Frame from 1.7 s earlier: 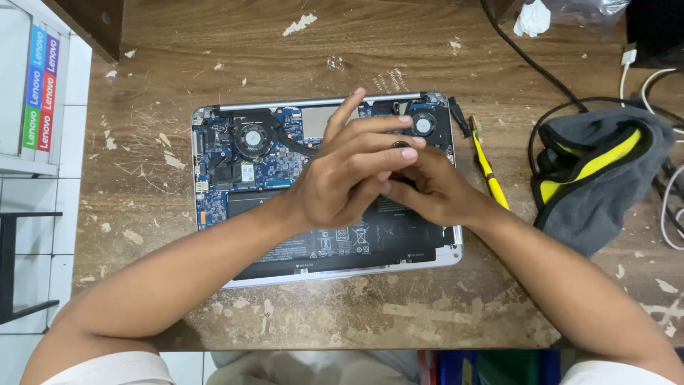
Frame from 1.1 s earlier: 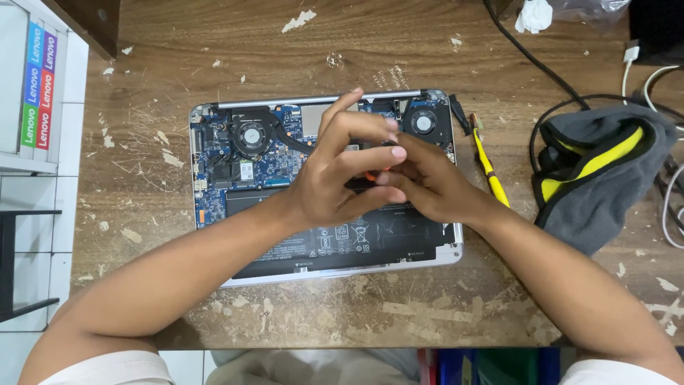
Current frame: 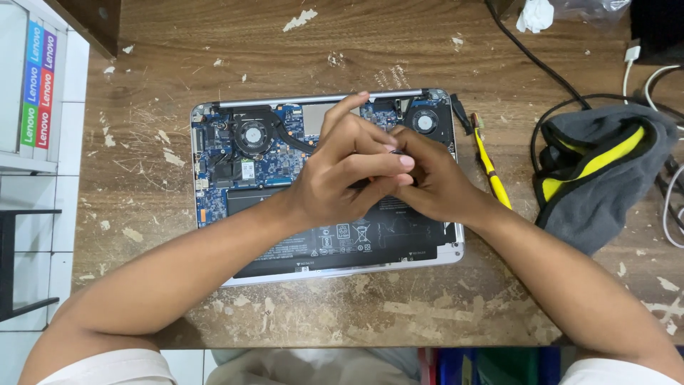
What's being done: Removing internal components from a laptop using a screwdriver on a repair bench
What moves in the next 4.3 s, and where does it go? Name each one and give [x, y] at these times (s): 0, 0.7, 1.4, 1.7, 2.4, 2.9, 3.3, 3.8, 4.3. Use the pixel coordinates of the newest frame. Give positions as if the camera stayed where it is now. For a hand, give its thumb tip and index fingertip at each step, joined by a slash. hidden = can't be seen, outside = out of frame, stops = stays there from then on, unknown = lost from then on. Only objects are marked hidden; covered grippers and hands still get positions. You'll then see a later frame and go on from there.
orange and black screwdriver: [393, 166] [392, 161] [386, 169] [391, 169] [390, 161] [390, 171] [390, 170] [382, 174] [388, 171]
left hand: [408, 175]/[401, 167] [387, 164]/[407, 150] [401, 186]/[399, 160] [406, 181]/[400, 165] [389, 160]/[403, 149] [404, 173]/[405, 157] [402, 170]/[400, 159] [396, 194]/[402, 156] [384, 171]/[406, 158]
right hand: [381, 174]/[386, 168] [386, 173]/[365, 165] [384, 176]/[380, 173] [377, 180]/[376, 168] [384, 175]/[365, 164] [379, 174]/[383, 169] [376, 177]/[374, 157] [384, 176]/[382, 181] [383, 178]/[369, 178]

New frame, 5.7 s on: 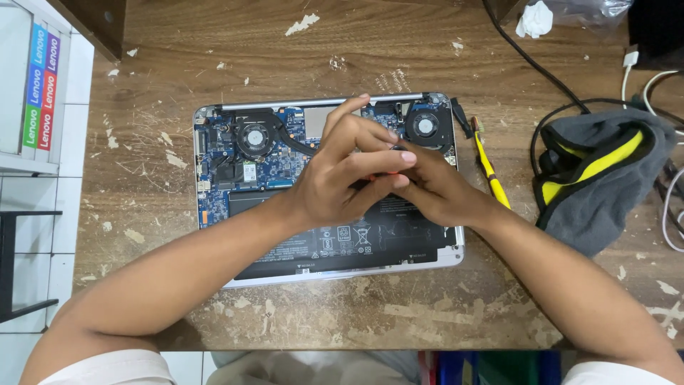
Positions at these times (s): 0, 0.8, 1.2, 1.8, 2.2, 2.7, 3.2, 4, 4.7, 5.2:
orange and black screwdriver: [389, 173] [389, 171] [390, 171] [383, 172] [383, 171] [391, 167] [399, 163] [393, 164] [384, 175] [396, 164]
left hand: [402, 177]/[404, 162] [407, 191]/[401, 167] [408, 191]/[398, 170] [384, 173]/[404, 158] [394, 182]/[402, 156] [382, 167]/[407, 157] [399, 174]/[411, 158] [390, 162]/[407, 150] [406, 179]/[398, 160] [386, 170]/[411, 156]
right hand: [389, 179]/[374, 171] [398, 186]/[385, 172] [392, 187]/[387, 172] [386, 175]/[365, 170] [388, 174]/[370, 170] [386, 176]/[372, 171] [379, 186]/[379, 178] [379, 186]/[378, 186] [375, 181]/[379, 172] [371, 183]/[371, 170]

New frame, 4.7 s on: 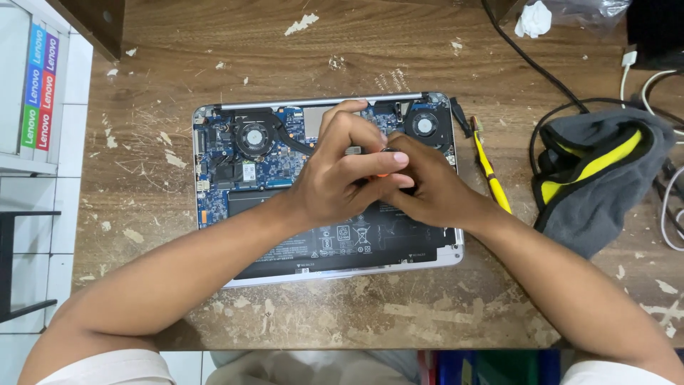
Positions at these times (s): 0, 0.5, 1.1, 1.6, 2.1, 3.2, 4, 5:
orange and black screwdriver: [384, 174] [395, 163] [397, 167] [394, 170] [393, 170] [388, 163] stops
left hand: [406, 178]/[397, 159] [385, 169]/[410, 155] [401, 176]/[407, 164] [406, 178]/[406, 170] [407, 182]/[401, 166] [398, 175]/[407, 149] [396, 172]/[407, 145] [396, 177]/[411, 146]
right hand: [375, 180]/[379, 171] [371, 183]/[371, 169] [375, 185]/[379, 179] [380, 181]/[370, 160] [383, 178]/[385, 170] [383, 176]/[375, 160] [385, 176]/[368, 168] [379, 188]/[369, 161]

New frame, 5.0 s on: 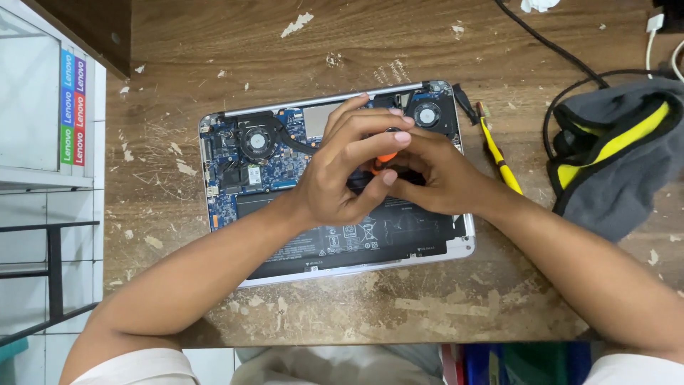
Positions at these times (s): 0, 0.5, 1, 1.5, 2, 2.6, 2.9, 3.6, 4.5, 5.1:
orange and black screwdriver: [385, 158] [385, 156] [385, 156] [386, 154] [384, 150] [384, 157] [388, 166] [379, 173] [385, 163] [387, 164]
left hand: [390, 172]/[402, 140] [388, 174]/[401, 141] [389, 172]/[400, 141] [385, 172]/[399, 140] [367, 168]/[396, 134] [374, 167]/[394, 139] [398, 169]/[399, 154] [396, 187]/[392, 158] [374, 167]/[393, 153] [391, 168]/[392, 154]
right hand: [379, 183]/[368, 157] [384, 171]/[372, 152] [385, 172]/[367, 165] [381, 174]/[371, 139] [380, 172]/[371, 151] [381, 170]/[375, 166] [377, 175]/[366, 159] [381, 177]/[374, 164] [381, 180]/[368, 160] [373, 179]/[363, 155]

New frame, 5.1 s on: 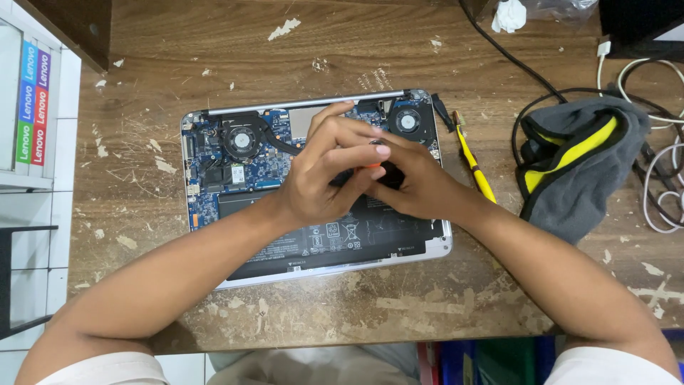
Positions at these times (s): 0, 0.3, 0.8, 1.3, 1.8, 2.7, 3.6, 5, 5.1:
orange and black screwdriver: [373, 164] [367, 156] [367, 155] [362, 155] [368, 158] stops
left hand: [377, 166]/[379, 152] [363, 169]/[382, 141] [365, 163]/[383, 137] [367, 173]/[375, 140] [361, 177]/[383, 143] stops

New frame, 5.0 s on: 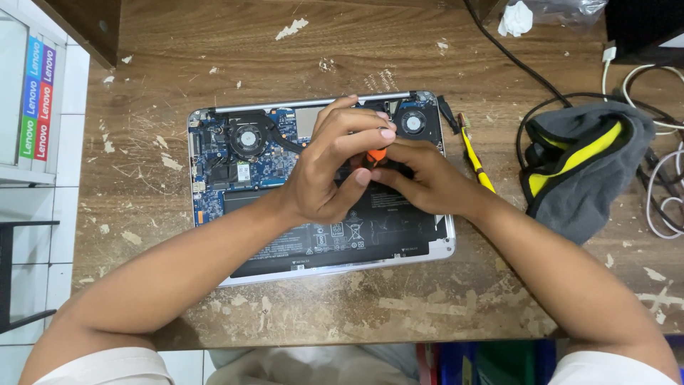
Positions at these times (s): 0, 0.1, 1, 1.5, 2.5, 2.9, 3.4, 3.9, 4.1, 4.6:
right hand: [370, 173]/[356, 160] [367, 178]/[355, 159] [364, 178]/[360, 147] [372, 174]/[362, 152] [365, 180]/[356, 158] [365, 184]/[355, 162] [369, 175]/[360, 149] [374, 173]/[356, 161] [366, 178]/[355, 155] [371, 173]/[361, 150]

